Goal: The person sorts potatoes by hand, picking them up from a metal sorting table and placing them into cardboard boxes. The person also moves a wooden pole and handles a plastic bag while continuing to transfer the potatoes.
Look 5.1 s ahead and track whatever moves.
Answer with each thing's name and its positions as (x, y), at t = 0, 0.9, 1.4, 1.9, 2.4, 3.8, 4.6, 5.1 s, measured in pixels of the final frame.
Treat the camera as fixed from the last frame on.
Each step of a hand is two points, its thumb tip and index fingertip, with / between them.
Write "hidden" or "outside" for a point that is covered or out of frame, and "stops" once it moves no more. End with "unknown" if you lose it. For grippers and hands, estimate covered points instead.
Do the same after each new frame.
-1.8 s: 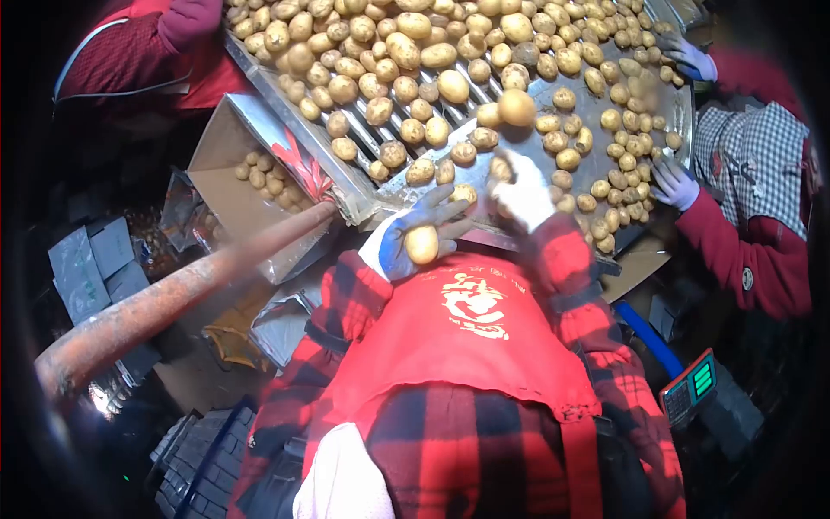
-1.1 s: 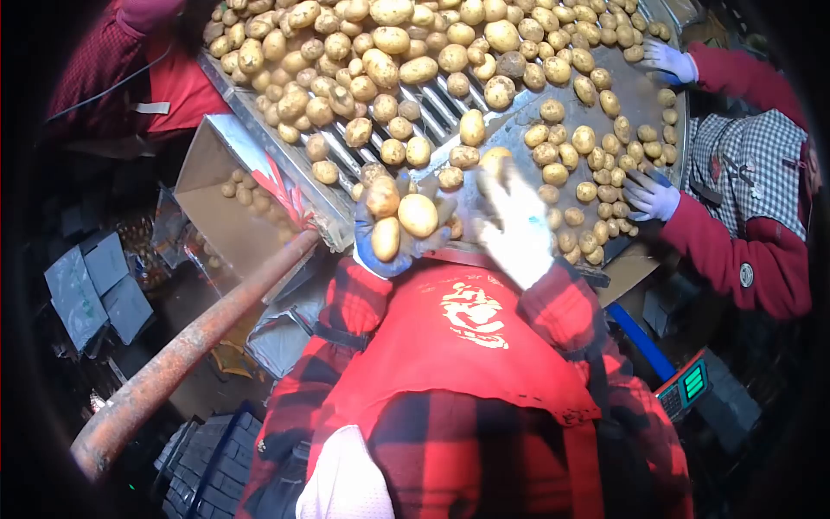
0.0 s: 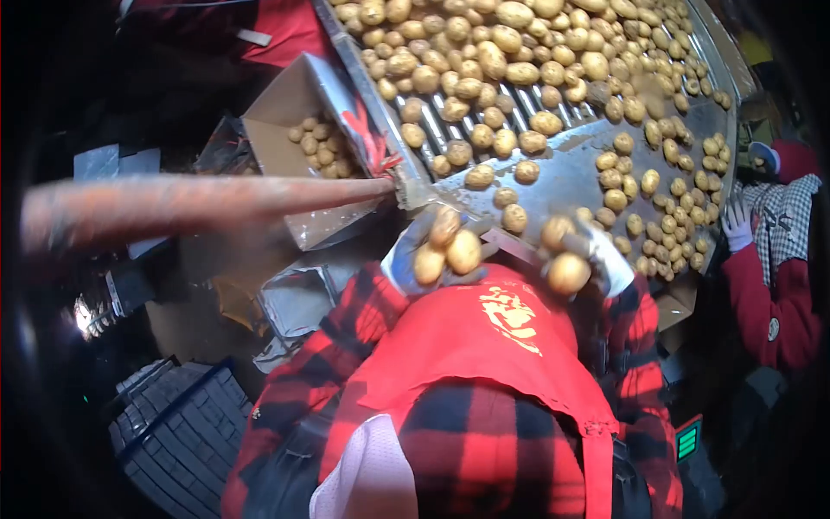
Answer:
brownish potato: (444, 226) (274, 273) (266, 274) hidden hidden hidden hidden hidden
large round potato: (567, 272) (291, 242) hidden hidden hidden hidden hidden hidden
oblong potato: hidden hidden hidden hidden hidden (541, 185) (545, 147) (546, 148)
round yellow potato: hidden hidden hidden hidden hidden hidden (598, 119) (576, 143)
left hand: (428, 206)/(468, 206) (267, 277)/(270, 260) (261, 275)/(266, 270) (222, 171)/(231, 153) (412, 244)/(427, 234) (564, 149)/(567, 146) (531, 92)/(575, 107) (525, 92)/(574, 104)
right hand: (561, 229)/(547, 209) (264, 247)/(269, 221) (277, 273)/(255, 265) (392, 242)/(394, 211) (525, 252)/(530, 231) (590, 89)/(592, 70) (609, 114)/(608, 92) (624, 103)/(622, 90)

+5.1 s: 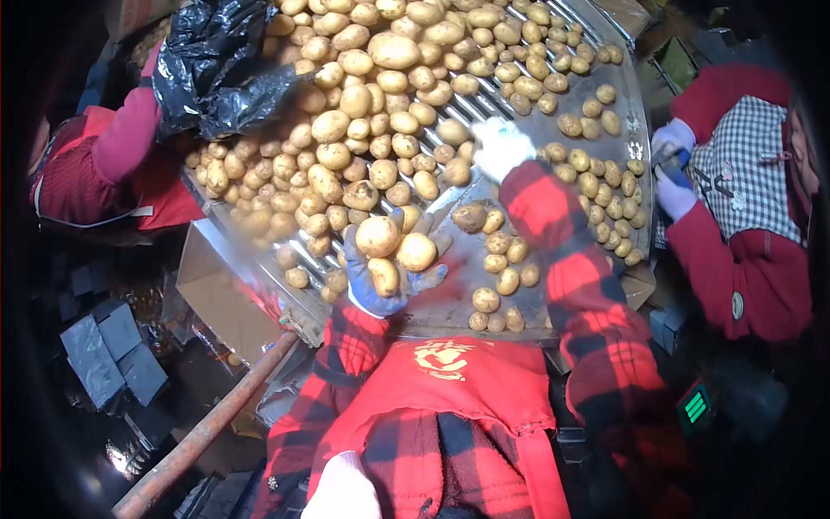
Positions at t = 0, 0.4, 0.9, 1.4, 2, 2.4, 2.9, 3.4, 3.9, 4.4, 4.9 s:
oblong potato: (384, 276) (378, 288) (399, 276) (383, 261) (355, 339) (256, 409) (238, 390) (228, 383) hidden hidden hidden
large round potato: (377, 236) (372, 250) (401, 238) (379, 222) (357, 303) (240, 387) (220, 372) hidden hidden hidden hidden
round yellow potato: (415, 252) (410, 264) (436, 256) (417, 237) (388, 327) (265, 390) hidden hidden hidden hidden hidden
handful of potatoes: hidden hidden (509, 100) (462, 54) (453, 317) (291, 417) hidden hidden hidden hidden hidden
left hand: (347, 227)/(401, 209) (340, 240)/(395, 222) (365, 220)/(426, 209) (345, 209)/(404, 193) (326, 290)/(374, 282) (234, 389)/(243, 374) (213, 378)/(220, 363) (210, 375)/(217, 365) (189, 346)/(195, 332) (325, 358)/(350, 350) (394, 296)/(412, 289)
right hand: (481, 144)/(476, 128) (527, 86)/(534, 77) (510, 114)/(513, 88) (470, 68)/(462, 43) (468, 326)/(444, 296) (293, 431)/(294, 417) (251, 351)/(253, 333) (343, 375)/(347, 356) (315, 349)/(317, 334) (377, 317)/(374, 291) (456, 206)/(456, 189)

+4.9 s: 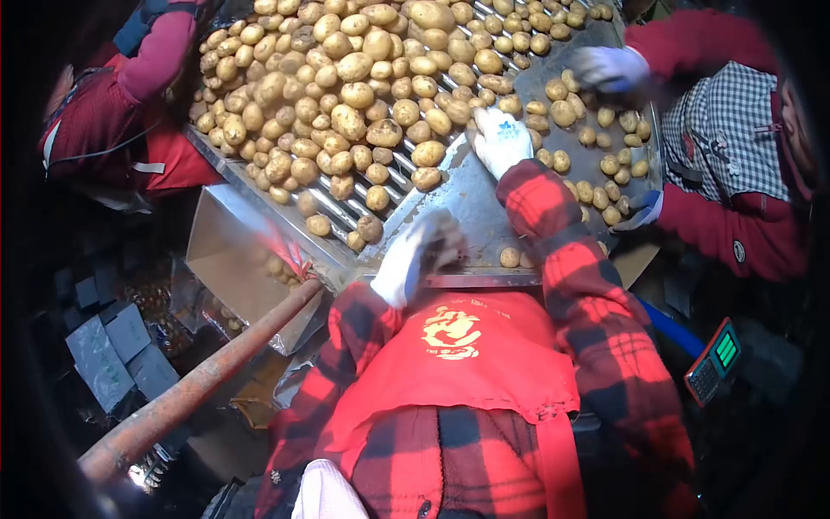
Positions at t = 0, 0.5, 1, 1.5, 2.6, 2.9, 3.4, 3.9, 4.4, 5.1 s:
brownish potato: hidden (427, 195) (434, 207) (390, 229) (363, 167) (366, 200) hidden hidden hidden hidden
yellow potato: hidden hidden (457, 179) (408, 196) (376, 136) (382, 166) hidden hidden hidden hidden
large oblong potato: hidden hidden hidden (423, 20) (393, 103) (434, 136) (434, 320) (273, 363) hidden hidden
round yellow potato: hidden hidden hidden hidden (399, 258) (399, 258) (399, 258) (399, 258) (399, 267) (399, 279)
left hand: (428, 219)/(444, 217) (412, 186)/(434, 181) (422, 173)/(450, 173) (378, 192)/(397, 170) (372, 138)/(363, 114) (394, 193)/(382, 146) (263, 332)/(260, 315) (248, 361)/(261, 350) (253, 331)/(261, 317) (378, 255)/(403, 250)
right hand: (479, 139)/(477, 124) (572, 161)/(579, 130) (472, 180)/(459, 153) (415, 32)/(414, 19) (384, 93)/(376, 98) (444, 117)/(417, 115) (431, 293)/(409, 296) (340, 363)/(333, 337) (375, 293)/(366, 266) (396, 179)/(381, 155)

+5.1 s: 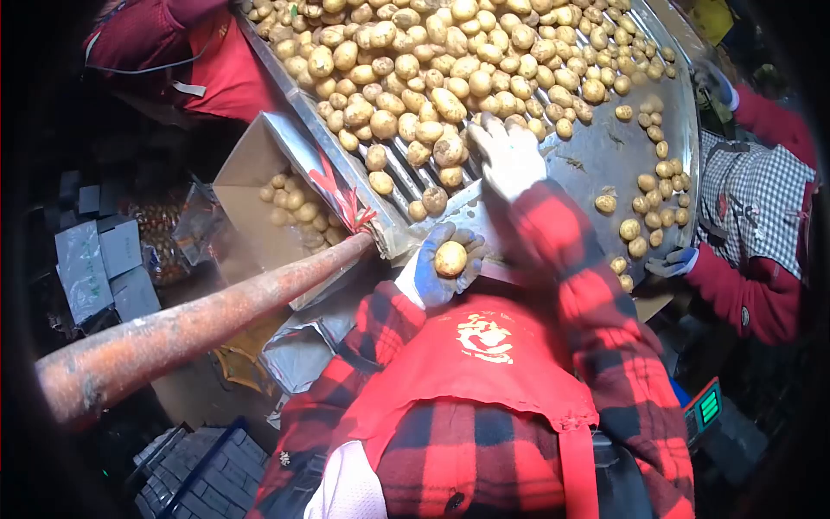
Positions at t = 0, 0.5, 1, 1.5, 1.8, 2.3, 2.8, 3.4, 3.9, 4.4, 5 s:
round yellow potato: (450, 258) (435, 236) (452, 245) (314, 326) hidden hidden hidden hidden hidden hidden hidden
spotted potato: (449, 149) (464, 196) (483, 220) hidden hidden hidden hidden hidden hidden hidden hidden
yellow potato: hidden hidden (504, 197) (351, 297) hidden hidden hidden hidden hidden hidden hidden
yellow potato: hidden hidden hidden hidden hidden hidden hidden hidden (491, 158) (531, 182) (500, 200)
round yellow potato: hidden hidden hidden hidden hidden hidden hidden hidden hidden (605, 94) (513, 167)
left hand: (443, 227)/(467, 229) (430, 199)/(446, 178) (470, 227)/(485, 202) (310, 304)/(326, 285) (282, 278)/(295, 267) (436, 254)/(443, 243) (529, 167)/(520, 128) (488, 162)/(484, 145) (477, 142)/(495, 146) (542, 147)/(551, 139) (494, 150)/(523, 154)
right hand: (481, 159)/(473, 132) (437, 115)/(430, 89) (509, 196)/(499, 174) (354, 283)/(346, 291) (383, 300)/(364, 272) (496, 44)/(503, 24) (541, 159)/(537, 132) (444, 67)/(441, 49) (501, 147)/(498, 120) (604, 103)/(613, 84) (595, 122)/(594, 97)

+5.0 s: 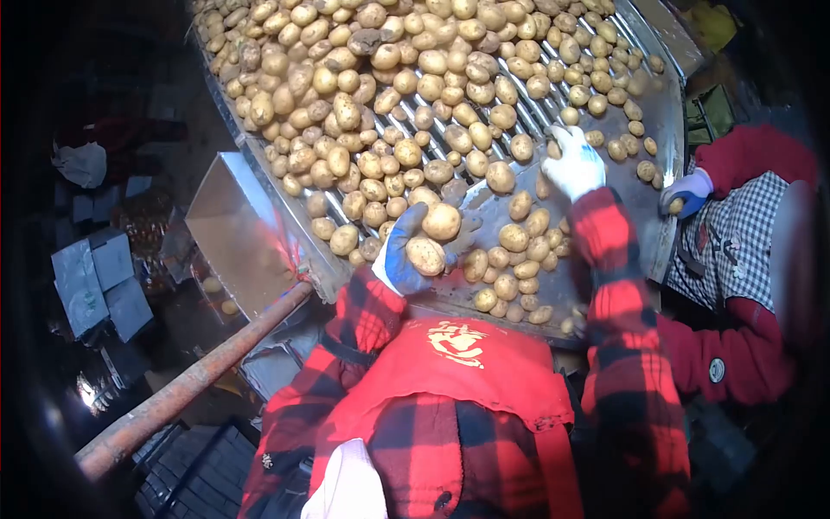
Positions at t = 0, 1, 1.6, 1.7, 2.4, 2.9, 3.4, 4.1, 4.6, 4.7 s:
yellow potato: (425, 256) (240, 304) (322, 344) (327, 344) (258, 397) (236, 377) hidden hidden hidden hidden
round yellow potato: (441, 221) (268, 292) hidden hidden hidden hidden hidden hidden hidden hidden
oblong potato: hidden (521, 218) (537, 180) (505, 220) (239, 386) hidden hidden hidden hidden hidden
left hand: (419, 206)/(456, 204) (227, 296)/(232, 282) (312, 311)/(340, 297) (317, 311)/(350, 299) (243, 379)/(252, 361) (221, 375)/(223, 361) (176, 271)/(182, 257) (413, 308)/(436, 307) (419, 262)/(434, 261) (431, 273)/(451, 248)
right hand: (549, 157)/(551, 126) (296, 341)/(283, 316) (532, 181)/(537, 162) (498, 215)/(492, 200) (300, 372)/(291, 346) (334, 361)/(326, 338) (390, 309)/(408, 280) (523, 229)/(522, 200) (525, 156)/(515, 130) (529, 150)/(522, 124)

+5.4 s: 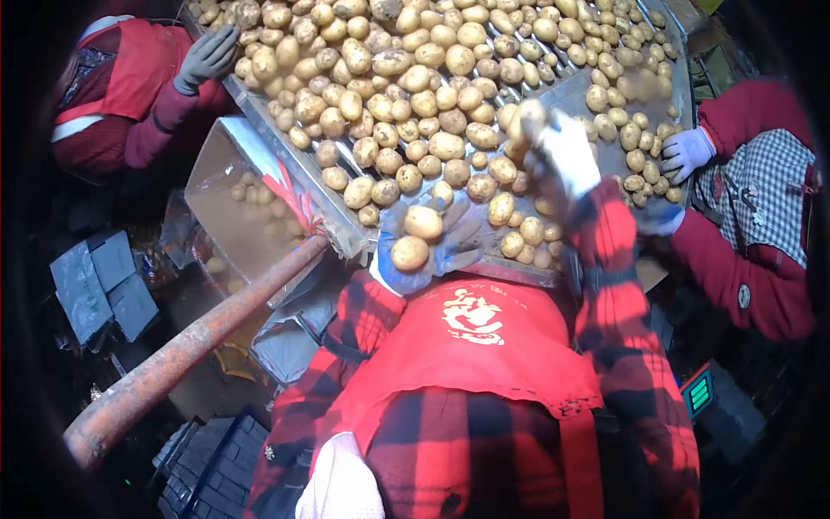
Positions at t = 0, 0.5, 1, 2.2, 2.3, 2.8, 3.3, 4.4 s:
round yellow potato: (410, 253) (371, 289) (379, 286) (299, 338) (274, 328) hidden hidden hidden
oval potato: (423, 222) (409, 272) (419, 268) (325, 324) (293, 309) hidden hidden hidden
yellow potato: (529, 119) (377, 257) (385, 254) (294, 314) (267, 304) hidden hidden hidden
handful of potatoes: hidden hidden hidden (396, 324) (326, 324) hidden hidden hidden
handful of potatoes: hidden hidden hidden hidden hidden hidden (403, 269) (433, 252)
left hand: (400, 196)/(452, 192) (352, 236)/(393, 223) (354, 227)/(397, 212) (293, 316)/(309, 301) (286, 308)/(281, 289) (299, 297)/(321, 287) (394, 238)/(421, 234) (416, 213)/(459, 203)
right hand: (514, 128)/(508, 128) (447, 191)/(436, 166) (480, 108)/(475, 87) (380, 321)/(369, 313) (309, 321)/(305, 320) (443, 225)/(433, 201) (480, 193)/(485, 166) (581, 173)/(595, 152)

